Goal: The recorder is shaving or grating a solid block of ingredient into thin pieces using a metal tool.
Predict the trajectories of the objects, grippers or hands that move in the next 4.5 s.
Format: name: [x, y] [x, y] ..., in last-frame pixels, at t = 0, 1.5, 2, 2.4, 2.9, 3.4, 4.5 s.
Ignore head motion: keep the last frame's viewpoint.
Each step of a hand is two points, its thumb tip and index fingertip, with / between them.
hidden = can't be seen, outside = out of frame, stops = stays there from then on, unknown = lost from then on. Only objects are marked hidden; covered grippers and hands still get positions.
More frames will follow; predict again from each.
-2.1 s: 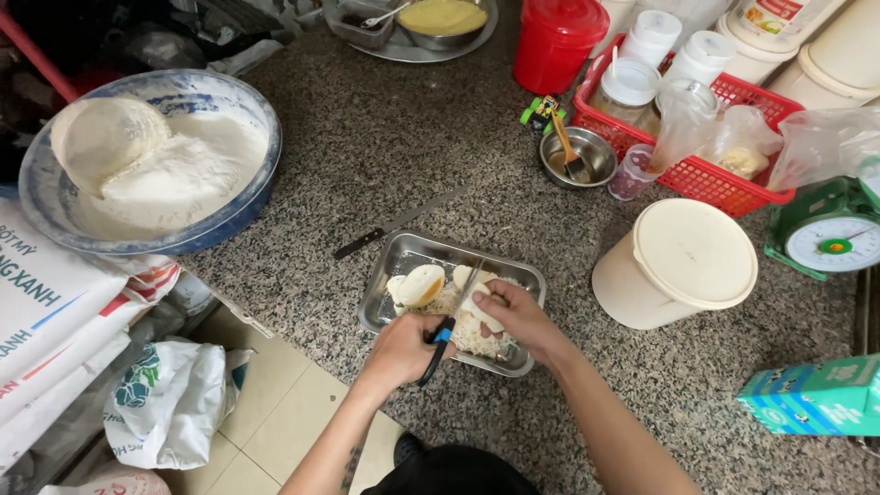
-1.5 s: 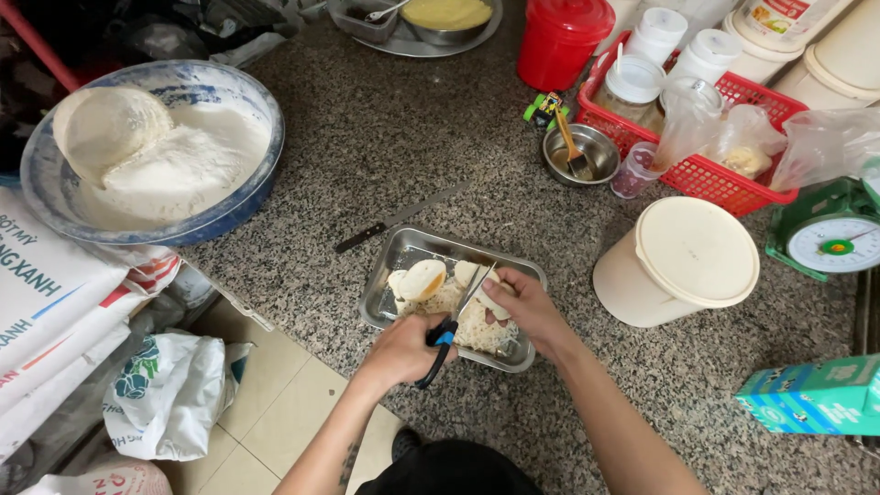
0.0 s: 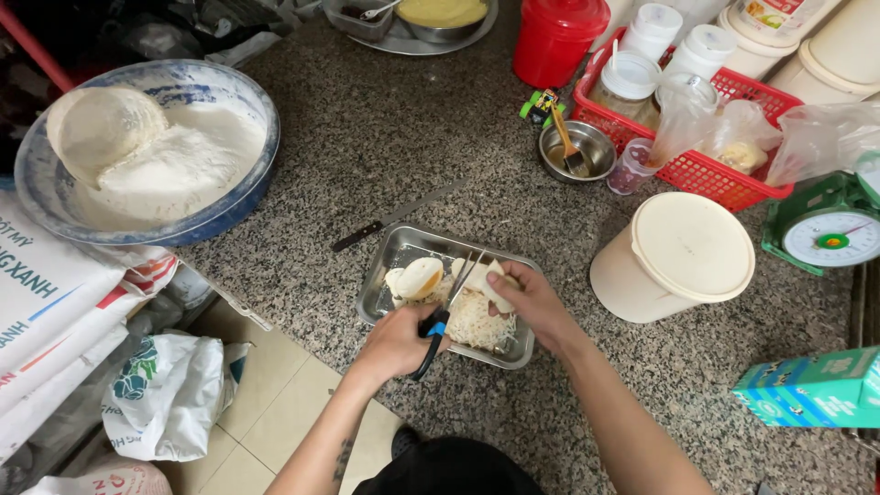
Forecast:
small white block of cheese: [491, 286] [484, 304] [497, 287] [497, 288] [485, 298] [485, 296] [492, 294]
right hand: [490, 277]/[486, 283] [474, 292]/[470, 295] [492, 269]/[487, 277] [491, 268]/[486, 280] [478, 283]/[473, 288] [478, 283]/[477, 292] [485, 278]/[482, 287]

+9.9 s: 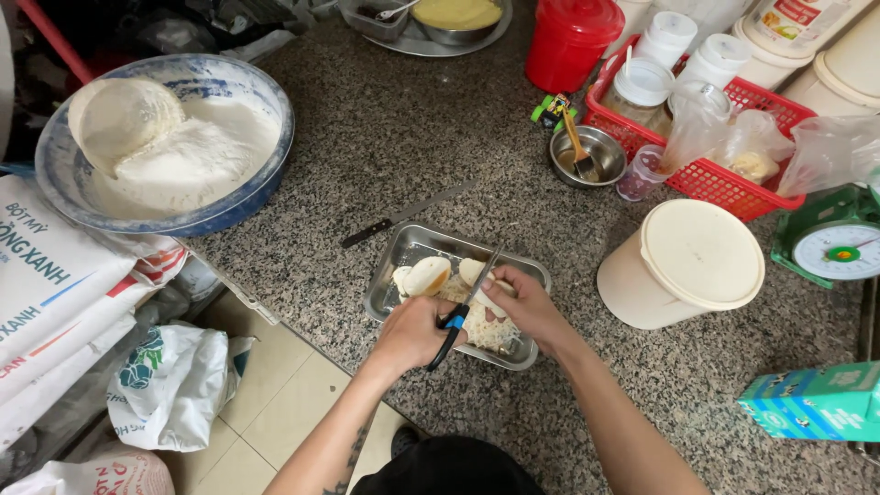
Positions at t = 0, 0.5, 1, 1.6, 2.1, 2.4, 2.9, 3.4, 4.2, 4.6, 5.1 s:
small white block of cheese: [492, 298] [501, 287] [495, 294] [488, 298] [495, 281] [498, 286] [493, 295] [487, 298] [497, 281] [502, 284] [501, 290]
left hand: [462, 339]/[461, 314] [460, 347]/[456, 311] [464, 342]/[462, 320] [463, 339]/[462, 315] [453, 338]/[445, 299] [456, 342]/[458, 312] [461, 342]/[458, 318] [460, 338]/[457, 313] [450, 339]/[448, 302] [461, 344]/[459, 312] [460, 346]/[460, 323]
right hand: [484, 283]/[483, 290] [495, 271]/[492, 281] [490, 276]/[487, 285] [480, 285]/[477, 291] [494, 268]/[487, 274] [493, 271]/[488, 275] [485, 278]/[483, 286] [480, 284]/[477, 290] [498, 269]/[493, 271] [499, 271]/[494, 271] [494, 274]/[491, 278]

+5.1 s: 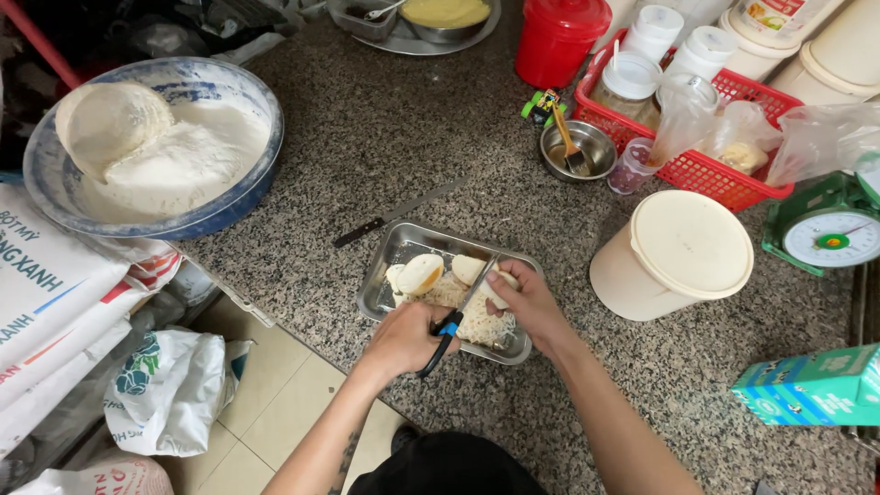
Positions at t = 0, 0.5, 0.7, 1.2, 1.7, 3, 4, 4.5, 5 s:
scissors with black and blue handles: [454, 319] [453, 317] [454, 316] [449, 325] [351, 286] [381, 289] stops
small white block of cheese: [496, 290] [488, 298] [483, 301] [493, 305] [530, 323] [550, 330] [580, 323] [571, 312] [568, 312]
long knife with black handle: [395, 214] [395, 214] [395, 214] [395, 214] [395, 214] [431, 184] [584, 346] [589, 351] [590, 339]
rectangular steel tray of shredded cheese: [450, 292] [450, 292] [450, 292] [450, 292] [450, 292] [476, 266] [542, 269] stops
left hand: [455, 347]/[455, 325] [455, 345]/[455, 330] [458, 343]/[453, 325] [448, 351]/[453, 337] [346, 306]/[320, 282] [391, 229]/[383, 216] [558, 382]/[541, 385] [564, 389]/[547, 395] [559, 381]/[540, 383]
right hand: [488, 275]/[485, 279] [480, 284]/[478, 289] [475, 289]/[475, 294] [482, 296]/[482, 299] [529, 309]/[528, 314] [552, 314]/[544, 317] [579, 333]/[582, 316] [570, 322]/[571, 308] [567, 319]/[569, 304]

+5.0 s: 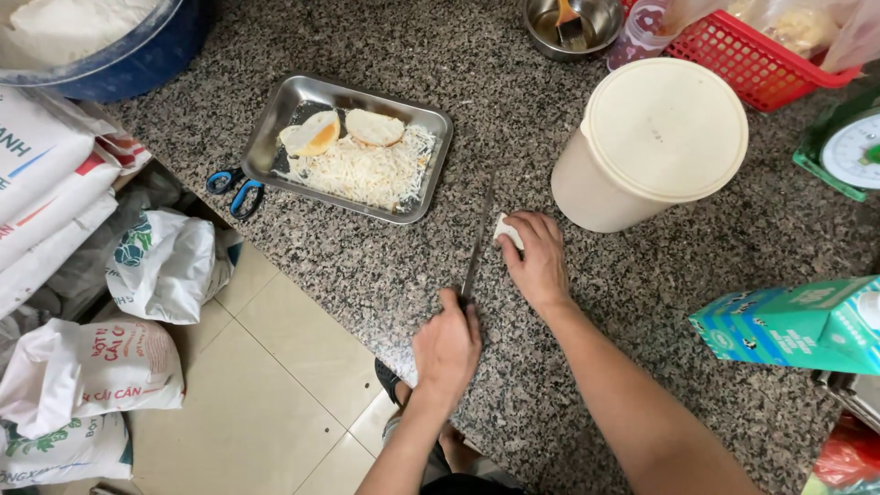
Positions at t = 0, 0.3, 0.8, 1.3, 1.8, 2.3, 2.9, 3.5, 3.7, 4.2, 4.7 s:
long knife with black handle: [476, 256] [484, 265] [482, 258] [484, 273] [482, 275] [482, 278] [470, 315] [473, 281] [480, 274] stops
left hand: [469, 304]/[452, 304] [464, 320]/[458, 325] [470, 314]/[458, 327] [474, 320]/[462, 330] [470, 325]/[458, 331] [457, 339]/[456, 333] [451, 372]/[445, 369] [460, 332]/[449, 342] [466, 324]/[455, 333] [467, 326]/[454, 333] [461, 332]/[453, 336]

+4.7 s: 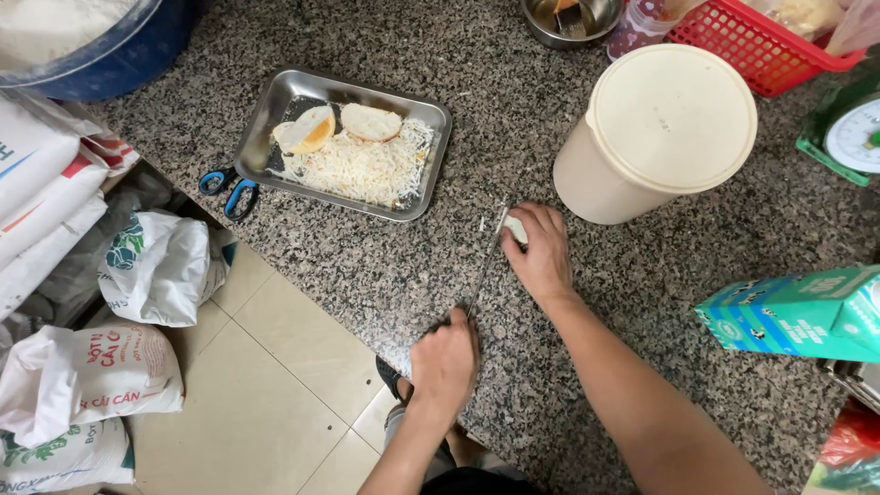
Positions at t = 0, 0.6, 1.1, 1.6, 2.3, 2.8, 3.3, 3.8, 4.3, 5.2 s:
long knife with black handle: [485, 271] [489, 265] [482, 287] [478, 280] [488, 265] [487, 273] [479, 304] [483, 279] [488, 271] [486, 279]
left hand: [464, 327]/[456, 331] [469, 327]/[460, 328] [458, 348]/[454, 344] [465, 334]/[452, 340] [462, 328]/[458, 325] [461, 334]/[456, 332] [453, 366]/[450, 357] [468, 329]/[456, 336] [462, 332]/[458, 329] [462, 342]/[457, 341]

